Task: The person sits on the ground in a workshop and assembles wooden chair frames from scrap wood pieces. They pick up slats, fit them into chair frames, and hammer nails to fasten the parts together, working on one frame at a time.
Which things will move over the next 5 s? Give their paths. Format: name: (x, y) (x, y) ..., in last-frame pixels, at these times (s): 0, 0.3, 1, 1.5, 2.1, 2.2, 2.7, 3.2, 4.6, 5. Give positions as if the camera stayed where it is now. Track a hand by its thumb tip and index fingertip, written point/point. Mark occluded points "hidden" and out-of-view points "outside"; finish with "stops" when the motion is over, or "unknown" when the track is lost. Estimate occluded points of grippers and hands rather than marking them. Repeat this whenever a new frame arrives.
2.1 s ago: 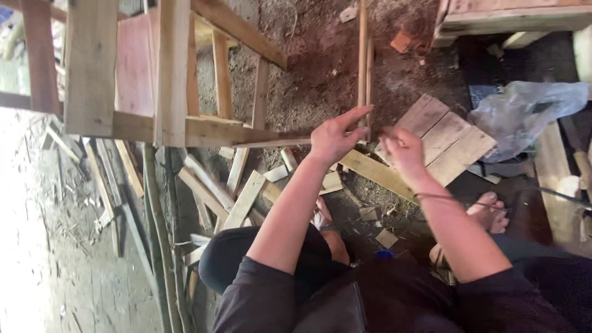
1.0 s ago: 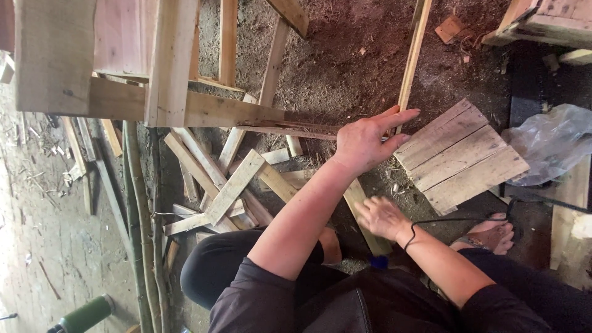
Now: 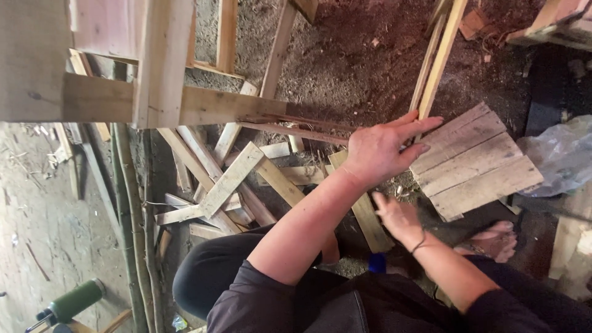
wooden chair frame: (227, 97) (226, 98) (215, 101) (215, 102) (219, 104) (220, 105) (215, 104) (216, 103) (213, 110) (204, 116)
flat yellowish wooden plank: (363, 205) (351, 191) (320, 199) stops
left hand: (425, 140)/(437, 117) (429, 145)/(443, 116) (428, 152)/(442, 123) (429, 154)/(444, 126) (430, 149)/(439, 124) (427, 149)/(439, 124) (422, 149)/(436, 123) (422, 152)/(439, 128) (416, 156)/(430, 131) (407, 150)/(420, 129)
right hand: (376, 190)/(390, 196) (357, 199)/(366, 202) (418, 205)/(420, 191) (402, 230)/(380, 223) (397, 234)/(405, 229) (380, 231)/(396, 223) (403, 215)/(400, 210) (412, 225)/(419, 219) (378, 235)/(380, 235) (425, 215)/(443, 231)

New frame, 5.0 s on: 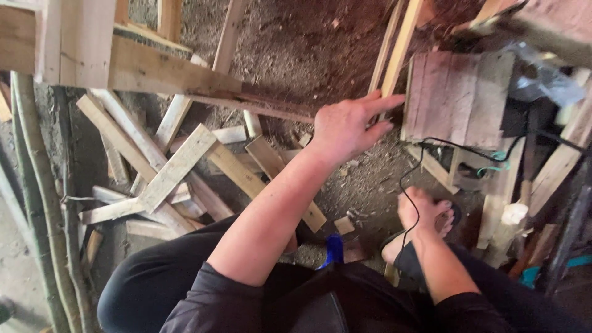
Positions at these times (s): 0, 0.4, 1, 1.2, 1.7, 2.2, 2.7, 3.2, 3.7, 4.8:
wooden chair frame: (176, 76) (170, 73) (165, 92) (166, 95) (163, 83) (114, 131) (133, 163) (155, 102) (170, 88) (177, 71)
small square slatted wooden panel: (457, 100) (457, 100) (457, 100) (457, 100) (457, 100) (457, 100) (457, 100) (412, 124) (414, 153) (414, 153)
translucent plastic bag: (543, 79) (543, 79) (543, 79) (543, 79) (543, 79) (543, 79) (543, 79) (543, 79) (543, 79) (588, 146)
hand saw: hidden (471, 161) (471, 161) (471, 161) (471, 161) (471, 161) (471, 161) (471, 161) (479, 142) (590, 161)
short narrow wooden stick: (433, 168) (430, 181) (422, 189) stops
left hand: (388, 116)/(400, 95) (381, 117)/(392, 94) (375, 130)/(377, 103) (376, 135)/(378, 105) (381, 135)/(386, 106) (319, 139)/(315, 111) (347, 165)/(349, 132) (336, 149)/(337, 123) (346, 144)/(349, 114) (343, 137)/(348, 111)
right hand: (393, 191)/(408, 205) (402, 191)/(400, 175) (549, 203)/(545, 202) (542, 192)/(540, 177) (486, 156)/(511, 139) (402, 232)/(401, 220) (469, 207)/(474, 192) (391, 166)/(400, 159) (438, 146)/(452, 116) (536, 193)/(551, 170)

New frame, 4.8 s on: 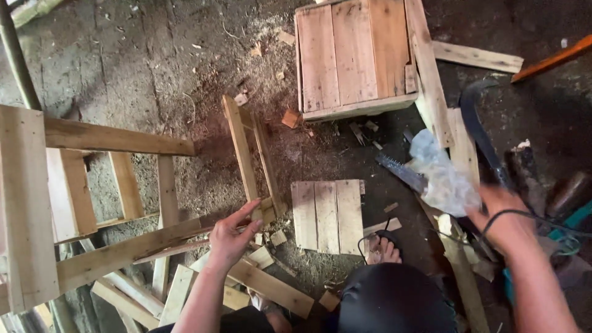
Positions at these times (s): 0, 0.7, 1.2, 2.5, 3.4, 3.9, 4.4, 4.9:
wooden chair frame: (102, 236) (99, 232) (102, 236) (142, 190) (136, 200) (140, 189) (142, 194) (142, 203)
translucent plastic bag: (442, 178) (405, 166) (391, 189) (415, 178) (409, 181) (421, 190) (431, 193) (437, 205)
hand saw: (444, 192) (465, 182) stops
left hand: (260, 225)/(257, 203) (260, 224)/(257, 201) (256, 223)/(253, 202) (287, 192)/(284, 172) (278, 195)/(277, 175) (292, 190)/(288, 171) (292, 193)/(290, 173) (293, 195)/(290, 174)
right hand: (470, 212)/(478, 186) (428, 176)/(424, 169) (417, 187)/(421, 174) (415, 177)/(421, 174) (411, 179)/(413, 168) (417, 189)/(415, 176) (417, 197)/(413, 182) (421, 200)/(414, 190)

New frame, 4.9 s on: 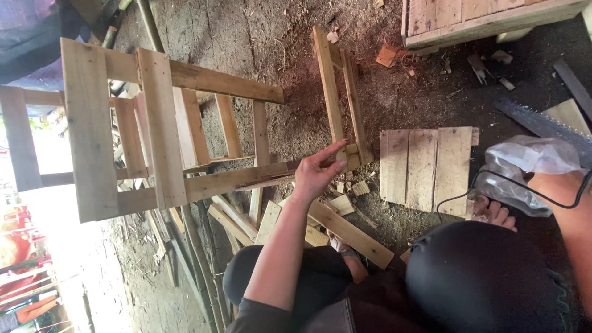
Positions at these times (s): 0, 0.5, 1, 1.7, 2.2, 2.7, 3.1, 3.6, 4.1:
wooden chair frame: (208, 166) (205, 172) (193, 186) (192, 199) (193, 180) (197, 180) (203, 184) (212, 169) (241, 156)
translucent plastic bag: (525, 172) (523, 170) (531, 153) (523, 169) stops
left hand: (345, 164)/(342, 142) (344, 162)/(343, 142) (338, 172)/(337, 148) (334, 185)/(330, 161) (333, 169)/(337, 153) (337, 168)/(327, 147) (340, 170)/(330, 148) (347, 162)/(338, 143) (334, 168)/(333, 146)
right hand: (503, 169)/(494, 157) (531, 170)/(529, 169) (522, 174)/(518, 171) (532, 184)/(537, 179) (430, 185)/(433, 183) (420, 182)/(425, 186) (396, 170)/(396, 167) (348, 173)/(346, 139) (349, 167)/(347, 148)

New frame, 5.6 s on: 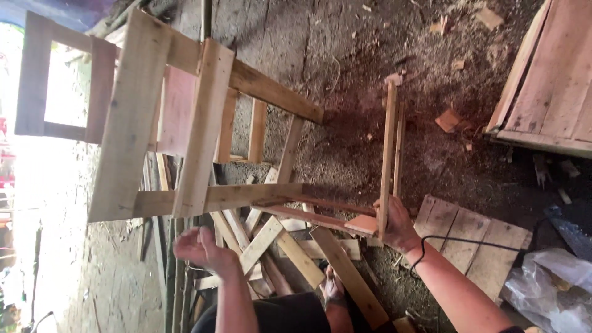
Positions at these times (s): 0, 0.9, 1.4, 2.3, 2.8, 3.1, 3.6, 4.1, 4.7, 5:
wooden chair frame: (245, 171) (215, 208) (323, 243) (381, 216) (403, 208) (359, 265) (335, 280) (345, 283) (373, 254) (368, 277)
left hand: (203, 227)/(180, 236) (218, 226)/(212, 217) (297, 260)/(295, 251) (362, 222)/(364, 215) (374, 216)/(379, 218) (321, 246)/(309, 236) (347, 325)/(332, 268) (352, 328)/(327, 259) (359, 292)/(374, 266) (374, 320)/(370, 299)
right hand: (367, 235)/(371, 204) (350, 262)/(365, 240) outside (378, 292)/(400, 296) (366, 299)/(382, 286) (370, 301)/(382, 281) (350, 278)/(354, 272) (351, 279)/(364, 282) (380, 271)/(387, 257) (395, 302)/(409, 286)

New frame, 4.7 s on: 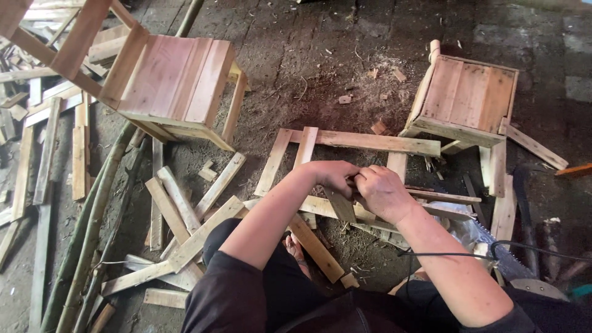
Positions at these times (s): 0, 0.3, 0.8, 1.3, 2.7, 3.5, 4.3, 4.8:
wooden chair frame: (356, 180) (359, 181) (360, 184) (360, 169) (340, 162) (346, 174) (366, 171) (365, 169)
left hand: (346, 203)/(355, 190) (364, 202)/(357, 199) (364, 196)/(370, 178) (366, 190)/(375, 163) (368, 193)/(374, 198) (399, 195)/(412, 178) (402, 199)/(410, 169) (396, 210)/(405, 166)
right hand: (356, 198)/(363, 185) (374, 199)/(382, 192) (441, 207)/(433, 181) (438, 207)/(435, 173) (438, 205)/(440, 180) (412, 193)/(413, 176) (424, 188)/(435, 176) (433, 194)/(445, 183)

